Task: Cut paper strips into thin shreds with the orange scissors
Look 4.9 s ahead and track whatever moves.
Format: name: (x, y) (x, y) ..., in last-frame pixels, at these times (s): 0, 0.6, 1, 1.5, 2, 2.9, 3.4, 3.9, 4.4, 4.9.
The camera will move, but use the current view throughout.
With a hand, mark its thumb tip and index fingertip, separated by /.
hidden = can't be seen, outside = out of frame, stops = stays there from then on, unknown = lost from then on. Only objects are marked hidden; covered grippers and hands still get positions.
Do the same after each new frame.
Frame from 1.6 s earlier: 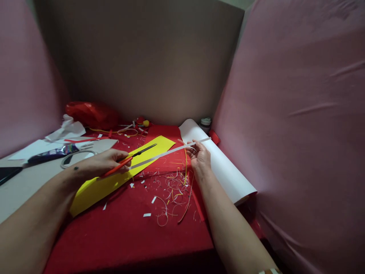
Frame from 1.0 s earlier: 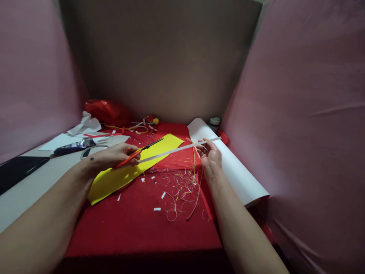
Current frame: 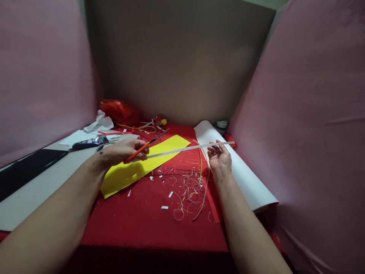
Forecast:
orange-handled scissors: (148, 144) (152, 146) (158, 148) (159, 152) (159, 154) (160, 145) (161, 147) (159, 146) (164, 151) (134, 126)
long white and yellow paper strip: (191, 148) (187, 152) (184, 154) (186, 153) (187, 152) (189, 150) (194, 147) (196, 148) (188, 142) (212, 121)
left hand: (148, 160)/(146, 156) (154, 161)/(152, 157) (159, 163)/(157, 161) (158, 167)/(156, 164) (157, 167)/(154, 164) (161, 157)/(160, 155) (163, 161)/(160, 158) (160, 159)/(158, 156) (161, 157)/(157, 158) (147, 135)/(145, 133)
right hand: (220, 144)/(219, 141) (195, 153)/(196, 151) (186, 157)/(185, 156) (186, 154)/(188, 153) (188, 153)/(190, 152) (188, 152)/(190, 152) (189, 151)/(190, 151) (191, 153)/(190, 154) (180, 154)/(174, 152) (218, 95)/(212, 99)

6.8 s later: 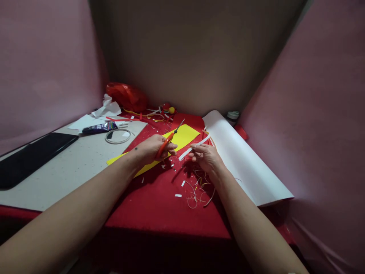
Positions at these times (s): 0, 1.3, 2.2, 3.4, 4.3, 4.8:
orange-handled scissors: (171, 136) (175, 140) (176, 150) (177, 151) (176, 151) (174, 132)
left hand: (178, 147)/(174, 152) (178, 153)/(172, 153) (175, 160)/(168, 159) (173, 159)/(165, 163) (172, 163)/(166, 161) (176, 146)/(173, 148)

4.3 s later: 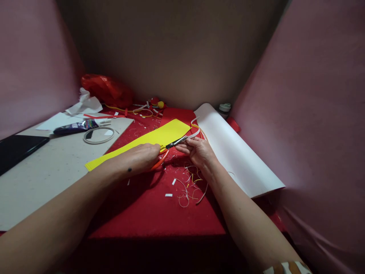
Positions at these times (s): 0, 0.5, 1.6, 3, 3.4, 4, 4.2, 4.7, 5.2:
orange-handled scissors: (165, 148) (161, 128) (161, 131) (166, 147) stops
left hand: (161, 161)/(155, 159) (164, 143)/(161, 145) (160, 146)/(159, 147) (164, 157)/(158, 157) unknown

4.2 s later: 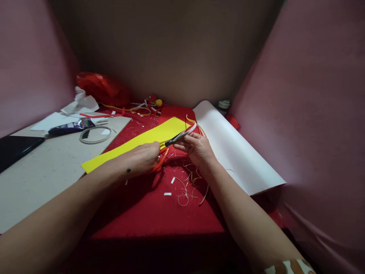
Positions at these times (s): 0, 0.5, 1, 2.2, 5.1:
left hand: (162, 155)/(157, 156) (162, 155)/(156, 159) (163, 158)/(159, 167) (160, 151)/(157, 163) unknown
right hand: (184, 136)/(184, 136) (184, 137)/(185, 137) (186, 136)/(187, 135) (186, 134)/(189, 136) (185, 137)/(189, 130)

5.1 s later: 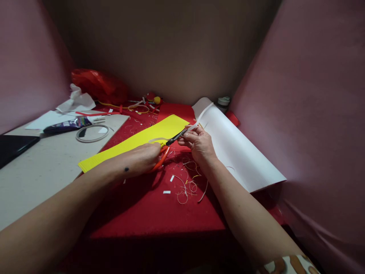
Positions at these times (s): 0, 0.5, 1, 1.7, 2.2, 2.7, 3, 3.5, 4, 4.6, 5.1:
long white and yellow paper strip: (194, 126) (194, 126) (193, 126) (192, 126) (192, 125) (191, 126) (190, 127) (202, 122) stops
right hand: (184, 134)/(188, 128) (183, 134)/(187, 128) (182, 135)/(185, 129) (179, 137)/(183, 130) (178, 137)/(182, 130) (178, 138)/(181, 131) (181, 136)/(183, 130) (189, 130)/(192, 126) (187, 131)/(190, 125) (186, 133)/(190, 126) (185, 133)/(189, 126)

